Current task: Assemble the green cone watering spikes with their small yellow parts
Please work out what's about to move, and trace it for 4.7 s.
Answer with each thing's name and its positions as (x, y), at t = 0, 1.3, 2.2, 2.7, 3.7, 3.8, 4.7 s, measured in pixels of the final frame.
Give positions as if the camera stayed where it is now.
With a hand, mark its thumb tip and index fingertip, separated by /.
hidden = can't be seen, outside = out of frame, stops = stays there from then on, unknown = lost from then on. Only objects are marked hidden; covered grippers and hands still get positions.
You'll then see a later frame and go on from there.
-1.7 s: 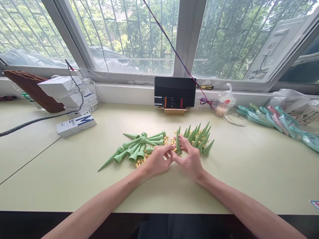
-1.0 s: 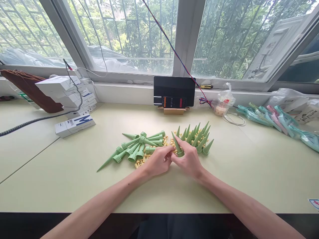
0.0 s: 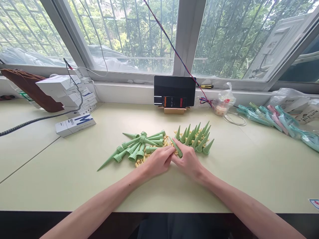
green cone watering spike: (177, 148) (180, 150) (182, 154) (182, 153) (173, 140) (174, 140) (170, 143)
left hand: (167, 157)/(171, 160) (170, 149)/(176, 150) (172, 151)/(173, 157) (174, 150)/(179, 148) (173, 146)/(168, 147) (173, 147)/(167, 147) (174, 149)/(170, 135)
right hand: (174, 154)/(170, 137) (176, 153)/(171, 136) (177, 154)/(169, 142) (176, 152)/(170, 141) (181, 143)/(182, 155) (181, 143)/(182, 155) (177, 144)/(176, 150)

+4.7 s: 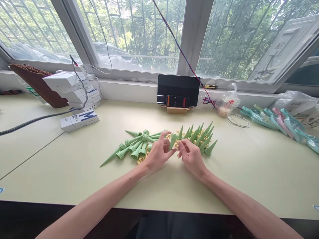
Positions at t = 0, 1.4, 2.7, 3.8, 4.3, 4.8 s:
green cone watering spike: (172, 142) (175, 147) (175, 150) stops
left hand: (176, 149)/(172, 135) (177, 151)/(179, 137) (177, 145)/(178, 135) (178, 146)/(180, 139) stops
right hand: (180, 143)/(178, 149) (179, 141)/(185, 152) (179, 144)/(182, 153) (179, 143)/(179, 156) (179, 143)/(178, 155) (178, 143)/(183, 155)

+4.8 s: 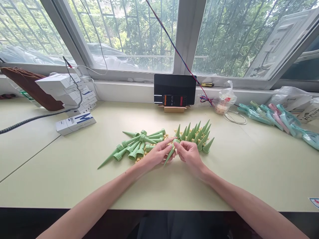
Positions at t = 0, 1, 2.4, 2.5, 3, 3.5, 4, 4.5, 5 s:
green cone watering spike: (171, 151) (166, 152) (163, 155) stops
left hand: (175, 145)/(178, 137) (169, 145)/(169, 143) (161, 139)/(168, 137) (163, 139)/(168, 138) (166, 141)/(169, 141) (167, 143)/(171, 144) stops
right hand: (175, 142)/(181, 154) (180, 139)/(183, 152) (179, 142)/(178, 148) (180, 142)/(176, 145) (178, 145)/(173, 139) (179, 145)/(172, 141) stops

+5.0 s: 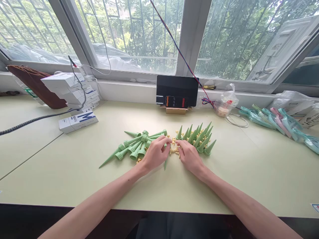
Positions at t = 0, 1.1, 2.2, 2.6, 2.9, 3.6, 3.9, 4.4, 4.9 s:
left hand: (169, 145)/(173, 145) (169, 145)/(173, 146) (171, 146)/(174, 146) (174, 150)/(176, 151) (176, 151)/(178, 156) (176, 147)/(177, 150) (174, 143)/(173, 149) (169, 138)/(169, 148) (169, 142)/(169, 143)

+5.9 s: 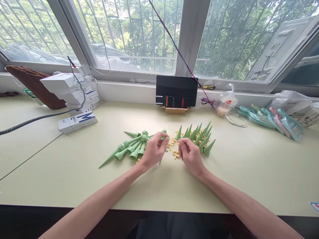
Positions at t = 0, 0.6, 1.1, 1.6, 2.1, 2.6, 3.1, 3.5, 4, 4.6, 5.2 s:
left hand: (169, 139)/(169, 140) (171, 139)/(169, 140) (171, 140)/(170, 137) (172, 141)/(170, 136) (172, 142)/(170, 137) stops
right hand: (181, 142)/(178, 146) (180, 143)/(177, 146) (179, 143)/(177, 144) (178, 144)/(176, 143) (176, 145)/(175, 144) (175, 146)/(174, 144) (175, 146)/(174, 145) (175, 146)/(174, 146) (176, 145)/(176, 151) (176, 144)/(177, 154) (175, 146)/(174, 148)

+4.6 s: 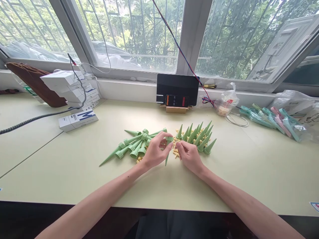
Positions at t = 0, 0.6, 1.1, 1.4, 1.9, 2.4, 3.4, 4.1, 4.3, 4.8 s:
right hand: (177, 143)/(178, 153) (175, 145)/(174, 147) (176, 144)/(178, 153) (176, 144)/(176, 150) (176, 144)/(177, 151) (178, 143)/(177, 153) (178, 143)/(178, 152) (176, 144)/(177, 151) (176, 144)/(178, 152) (176, 144)/(176, 149)

